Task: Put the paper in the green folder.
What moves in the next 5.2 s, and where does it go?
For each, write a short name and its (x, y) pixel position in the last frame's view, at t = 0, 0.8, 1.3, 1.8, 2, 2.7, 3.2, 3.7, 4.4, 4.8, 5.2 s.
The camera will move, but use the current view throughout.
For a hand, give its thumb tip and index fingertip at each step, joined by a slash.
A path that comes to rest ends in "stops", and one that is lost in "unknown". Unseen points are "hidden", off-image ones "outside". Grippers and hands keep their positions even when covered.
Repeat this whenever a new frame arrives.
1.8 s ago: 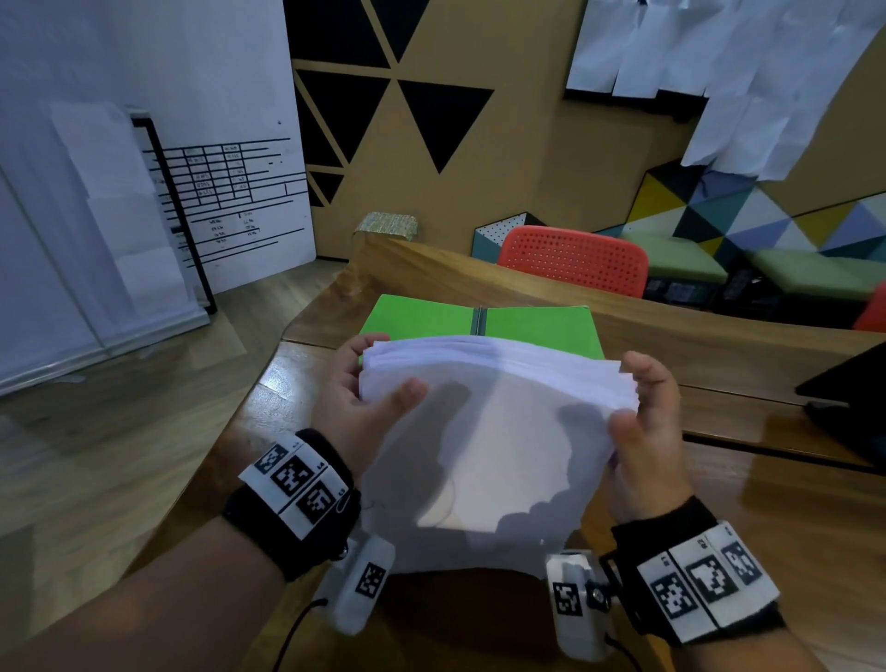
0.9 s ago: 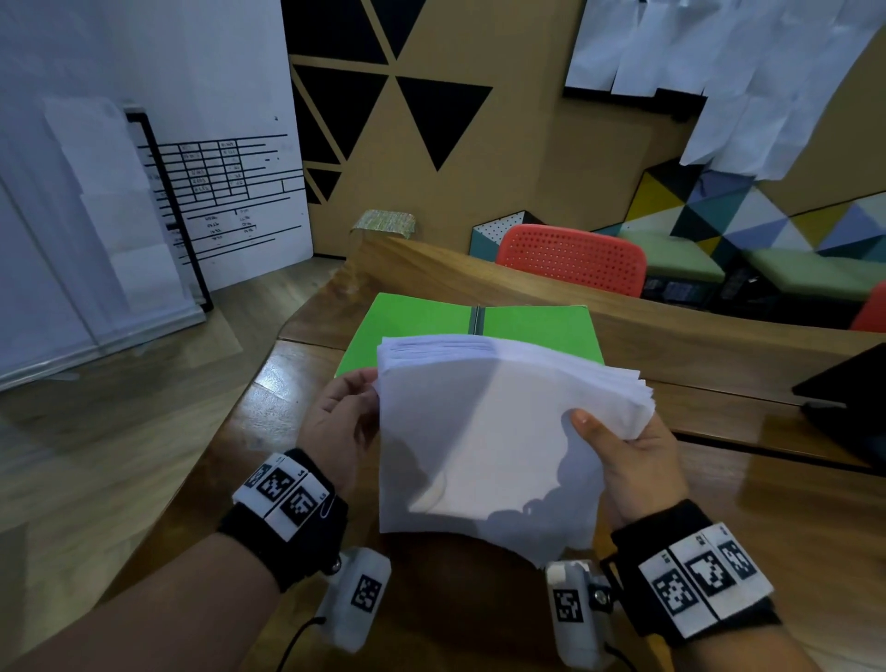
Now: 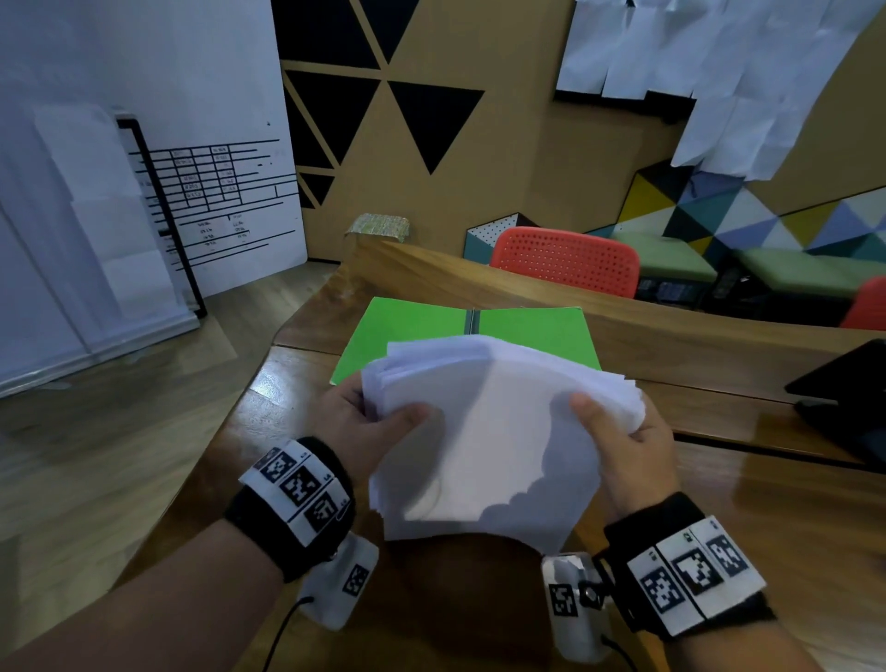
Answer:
left hand: (432, 411)/(409, 385) (393, 334)/(408, 337) (453, 415)/(422, 347) (410, 398)/(415, 364) (410, 379)/(399, 358) (434, 386)/(424, 379) (438, 398)/(422, 399) (410, 351)/(417, 359) (444, 402)/(440, 391) (447, 413)/(434, 429) (467, 434)/(449, 419)
right hand: (574, 388)/(580, 387) (600, 357)/(590, 372) (559, 380)/(577, 379) (574, 386)/(601, 377) (608, 368)/(596, 382) (552, 395)/(573, 386) (559, 388)/(574, 390) (611, 371)/(600, 385) (564, 372)/(591, 380) (557, 383)/(607, 336) (528, 397)/(542, 374)

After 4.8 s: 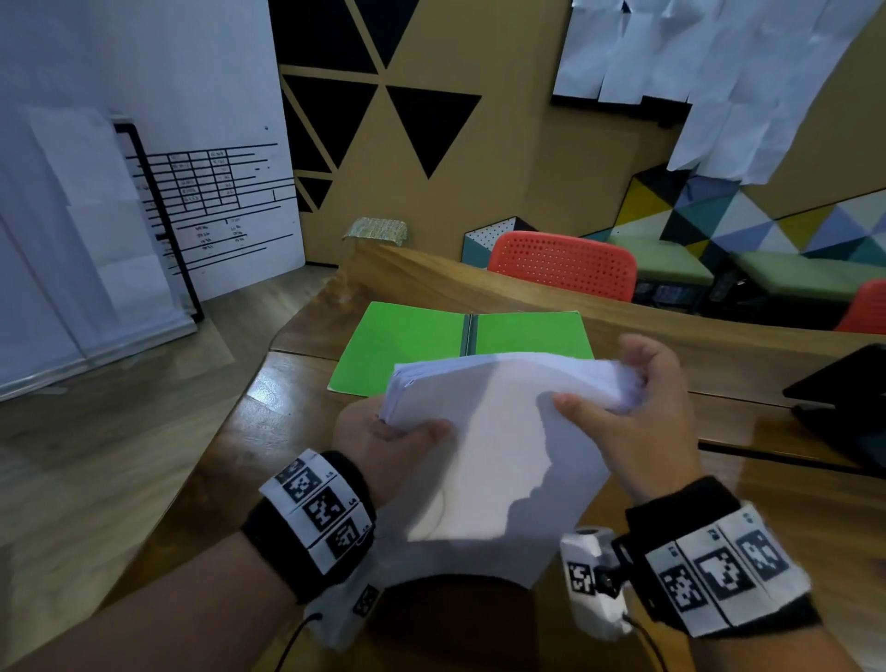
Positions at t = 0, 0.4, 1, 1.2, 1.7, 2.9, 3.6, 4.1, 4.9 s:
stack of white paper: (493, 464) (492, 461) (490, 422) (473, 473) (468, 478) (467, 470) (476, 482) (472, 471) (493, 455)
left hand: (445, 421)/(432, 437) (465, 442)/(447, 427) (399, 438)/(383, 420) (401, 464)/(382, 438) (371, 408)/(365, 397) (377, 400)/(368, 393) (399, 442)/(383, 431) (484, 417)/(459, 400) (436, 400)/(427, 372)
right hand: (555, 391)/(606, 343) (526, 405)/(541, 381) (561, 445)/(576, 428) (564, 437)/(572, 442) (590, 424)/(593, 429) (580, 432)/(577, 423) (557, 474)/(573, 453) (506, 416)/(535, 432) (575, 388)/(581, 405)

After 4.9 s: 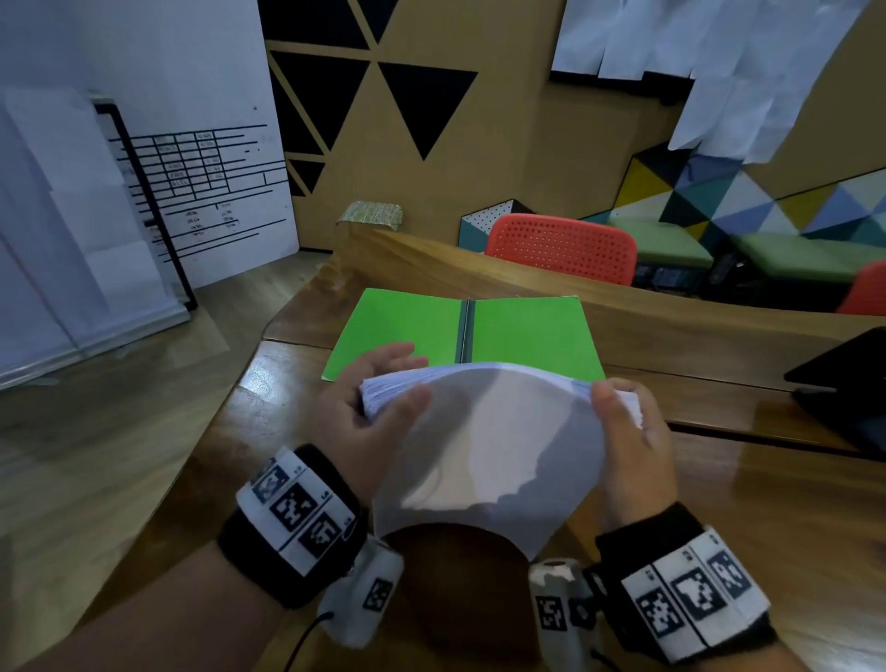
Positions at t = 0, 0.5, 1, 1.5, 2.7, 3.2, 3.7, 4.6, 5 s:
stack of white paper: (491, 450) (488, 449) (492, 426) (488, 446) (484, 473) (480, 454) (473, 454) (487, 462) (475, 437)
left hand: (431, 395)/(421, 364) (405, 342)/(420, 346) (437, 382)/(440, 378) (439, 415)/(429, 415) (361, 427)/(352, 405) (391, 428)/(371, 420) (385, 400)/(374, 389) (486, 438)/(456, 319) (437, 374)/(408, 387)
right hand: (578, 379)/(583, 397) (606, 348)/(596, 381) (549, 391)/(583, 392) (534, 407)/(557, 387) (590, 413)/(579, 383) (580, 421)/(571, 436) (577, 417)/(586, 413) (525, 410)/(520, 400) (578, 421)/(597, 415)

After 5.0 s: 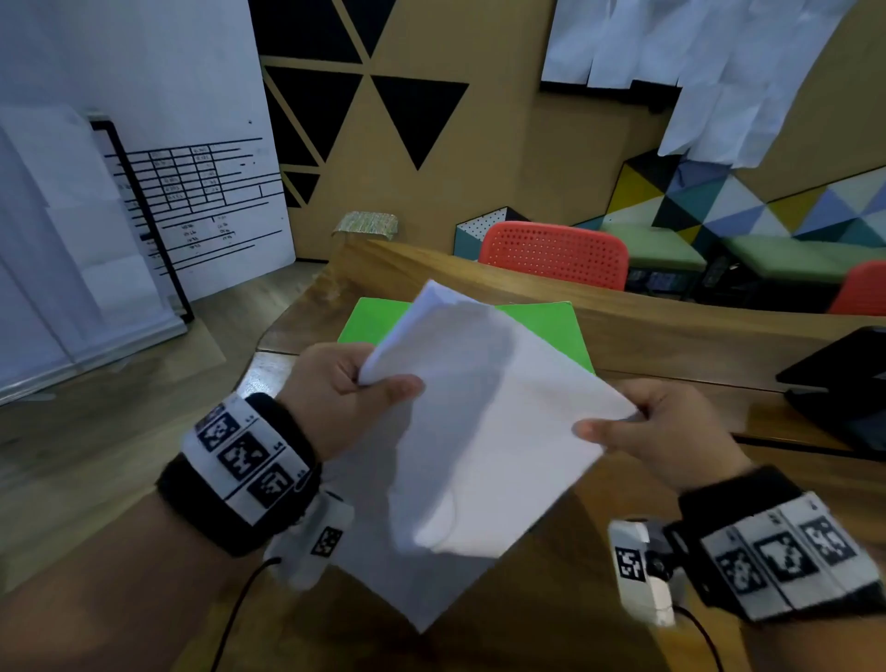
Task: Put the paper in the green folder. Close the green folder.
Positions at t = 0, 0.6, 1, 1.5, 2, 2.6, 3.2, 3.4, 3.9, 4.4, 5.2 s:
stack of white paper: (464, 443) (476, 446) (473, 441) (474, 439) (482, 438) (500, 354) (515, 356) (526, 362) (502, 480) (503, 544) (502, 557)
green folder: (543, 324) (543, 324) (543, 324) (543, 324) (543, 324) (543, 324) (429, 295) (430, 264) (394, 409) (368, 543) (402, 608)
left hand: (423, 382)/(396, 395) (431, 426)/(407, 415) (425, 417)/(410, 414) (417, 407)/(407, 417) (421, 439)/(416, 441) (413, 324)/(386, 338) (364, 367)/(336, 359) (366, 323)/(357, 314) (396, 393)/(408, 376) (391, 458)/(412, 421) (427, 481)/(435, 431)
right hand: (565, 426)/(585, 420) (530, 426)/(554, 396) (534, 423)/(538, 386) (533, 427)/(547, 409) (534, 424)/(547, 412) (540, 374)/(539, 350) (548, 377)/(549, 361) (564, 386)/(565, 368) (559, 502)/(556, 481) (569, 578)/(566, 555) (552, 554)/(594, 556)

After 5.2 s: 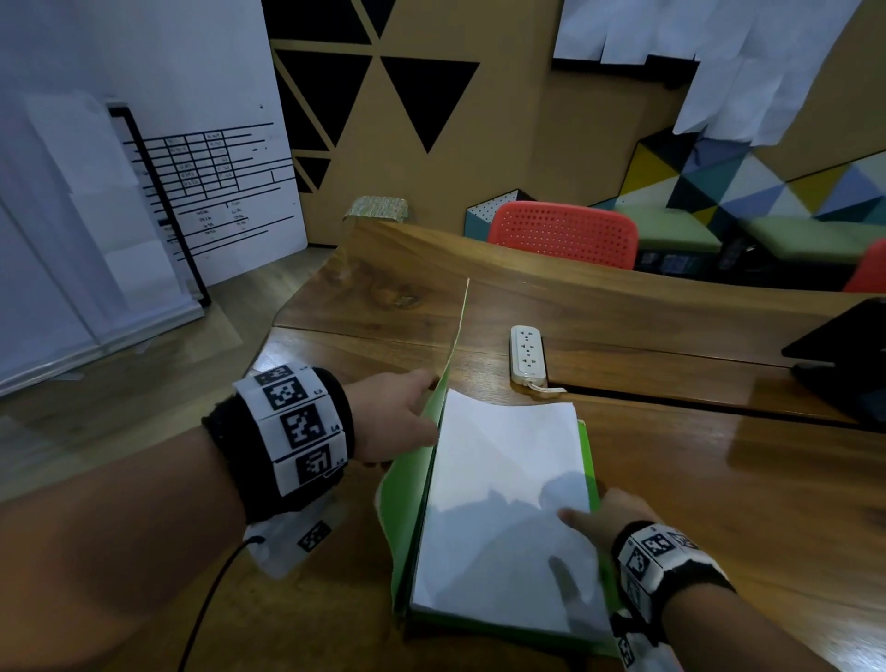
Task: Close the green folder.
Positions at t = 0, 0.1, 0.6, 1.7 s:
green folder: (407, 499) (424, 493) (523, 496) (480, 477)
left hand: (433, 430)/(441, 388) (459, 439)/(458, 390) (525, 493)/(514, 454) (386, 520)/(380, 511)
right hand: (552, 509)/(593, 513) (542, 457)/(568, 478) (591, 479)/(590, 503) (563, 548)/(561, 538)

